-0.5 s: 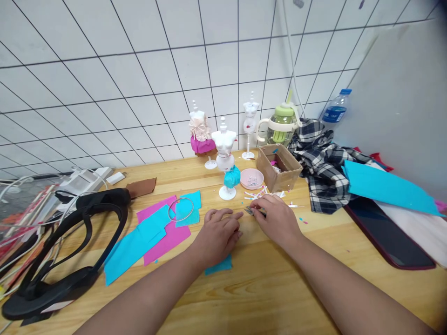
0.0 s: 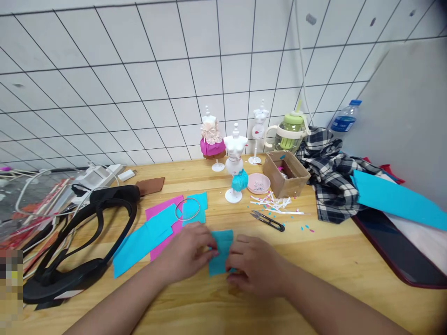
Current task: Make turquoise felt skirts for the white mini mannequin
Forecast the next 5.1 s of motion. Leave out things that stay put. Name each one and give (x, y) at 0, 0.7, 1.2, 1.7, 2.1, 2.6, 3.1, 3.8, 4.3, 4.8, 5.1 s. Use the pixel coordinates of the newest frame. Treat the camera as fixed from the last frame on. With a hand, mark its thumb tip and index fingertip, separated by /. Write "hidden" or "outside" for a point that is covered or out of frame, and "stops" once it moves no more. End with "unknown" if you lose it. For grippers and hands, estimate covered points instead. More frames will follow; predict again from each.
turquoise piece pleated into a skirt petal: (221, 252) (229, 233) (230, 232) (228, 232) (231, 232) (230, 233) (229, 236) (229, 241) (229, 244) (230, 246) (234, 251)
left hand: (217, 249)/(216, 251) (228, 257)/(227, 255) (224, 249)/(225, 255) (224, 249)/(225, 254) (225, 248)/(228, 251) (226, 249)/(227, 251) (227, 248)/(226, 251) stops
right hand: (230, 279)/(230, 273) (233, 252)/(237, 256) (234, 252)/(238, 255) (237, 247)/(238, 253) (237, 247)/(238, 252) (237, 246)/(238, 252) (238, 246)/(239, 252) (238, 247)/(238, 250) (239, 248)/(237, 251) (237, 246)/(238, 250) (226, 260)/(229, 243)

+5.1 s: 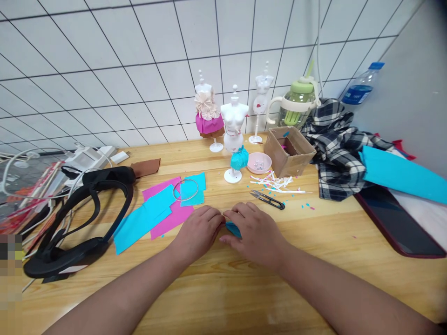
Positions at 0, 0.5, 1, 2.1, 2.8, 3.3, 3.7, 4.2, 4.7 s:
turquoise piece pleated into a skirt petal: (233, 228) (232, 225) (232, 221) (223, 235) (214, 215) (222, 221) (215, 230) (216, 227) (218, 233)
left hand: (223, 224)/(223, 226) (223, 226)/(226, 227) (226, 217)/(228, 207) (223, 224)/(232, 221) (216, 220)/(222, 222) (216, 221)/(222, 221) (217, 220)/(220, 221) (221, 213)/(220, 215) (223, 219)/(223, 219)
right hand: (225, 237)/(228, 220) (230, 225)/(230, 227) (228, 213)/(226, 217) (229, 226)/(227, 224) (227, 222)/(227, 224) (249, 198)/(248, 187) (253, 199)/(251, 199) (233, 212)/(233, 214) (228, 216)/(228, 218)

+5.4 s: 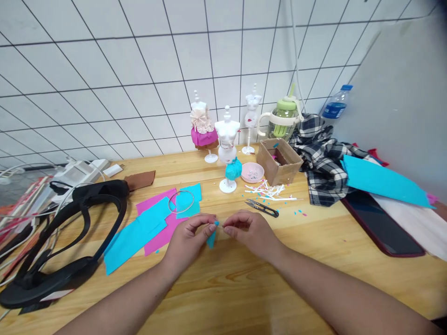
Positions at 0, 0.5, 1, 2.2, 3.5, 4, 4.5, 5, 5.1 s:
turquoise piece pleated into a skirt petal: (212, 237) (212, 242) (211, 247) (212, 239) (223, 247) (224, 237) (236, 239) (228, 220) (226, 225)
left hand: (217, 224)/(217, 223) (220, 244)/(226, 246) (221, 231)/(219, 234) (221, 232)/(217, 234) (226, 234)/(222, 235) (215, 225)/(220, 212) (223, 232)/(221, 231) (218, 222)/(216, 220) (218, 221)/(217, 218)
right hand: (224, 229)/(223, 228) (228, 236)/(228, 238) (225, 234)/(227, 238) (230, 223)/(222, 213) (228, 237)/(224, 239) (228, 231)/(229, 229) (229, 219)/(226, 215) (228, 226)/(226, 210) (229, 226)/(226, 208)

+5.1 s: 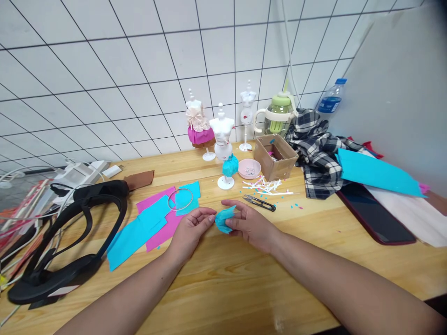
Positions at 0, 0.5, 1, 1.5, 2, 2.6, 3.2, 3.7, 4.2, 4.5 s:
turquoise piece pleated into a skirt petal: (224, 220) (224, 211) (219, 214) (217, 214) (218, 217) (228, 233) (229, 236) (224, 222) stops
left hand: (215, 217)/(215, 214) (213, 214)/(210, 202) (222, 223)/(224, 219) (217, 220)/(222, 217) (215, 219)/(221, 219) (226, 239)/(227, 240) (226, 237)/(224, 238) (224, 239)/(226, 223) (216, 232)/(224, 228) (185, 215)/(194, 206)
right hand: (226, 221)/(224, 204) (221, 223)/(223, 209) (224, 225)/(225, 214) (223, 225)/(222, 207) (219, 231)/(220, 211) (223, 224)/(228, 224) (224, 223)/(224, 219) (231, 213)/(230, 205) (232, 220)/(229, 200) (237, 213)/(234, 196)

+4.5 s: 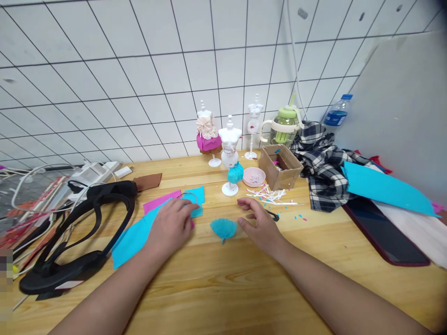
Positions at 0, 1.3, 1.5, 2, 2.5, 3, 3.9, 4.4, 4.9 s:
thin white tape roll: hidden hidden (190, 216) (217, 220) (221, 211) (214, 210) (215, 207) (209, 219) (219, 216)
right hand: (241, 219)/(238, 203) (240, 221)/(233, 215) (237, 220)/(232, 210) (226, 211)/(222, 214) (233, 219)/(233, 197) (227, 227)/(226, 208) (230, 225)/(230, 220) (223, 230)/(223, 223) (228, 226)/(221, 214)

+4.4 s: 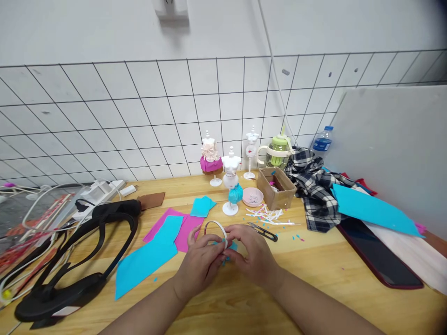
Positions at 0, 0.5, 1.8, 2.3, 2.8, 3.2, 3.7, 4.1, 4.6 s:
thin white tape roll: (215, 237) (224, 234) (218, 236) (219, 237) (218, 238) (217, 239) (216, 237) (215, 237) (190, 216)
short white tape strip: hidden hidden hidden hidden hidden hidden hidden (232, 240) (222, 246)
left hand: (221, 253)/(230, 248) (222, 251)/(229, 255) (219, 253)/(227, 253) (220, 254)/(229, 252) (224, 254)/(230, 249) (223, 253)/(227, 248) (222, 250)/(223, 252) (220, 246)/(223, 248) (198, 222)/(200, 220)
right hand: (227, 249)/(226, 242) (231, 244)/(224, 233) (232, 243)/(231, 229) (233, 243)/(232, 236) (232, 246)/(233, 236) (229, 243)/(232, 232) (235, 233)/(235, 231) (231, 239)/(229, 242) (231, 244)/(228, 250)

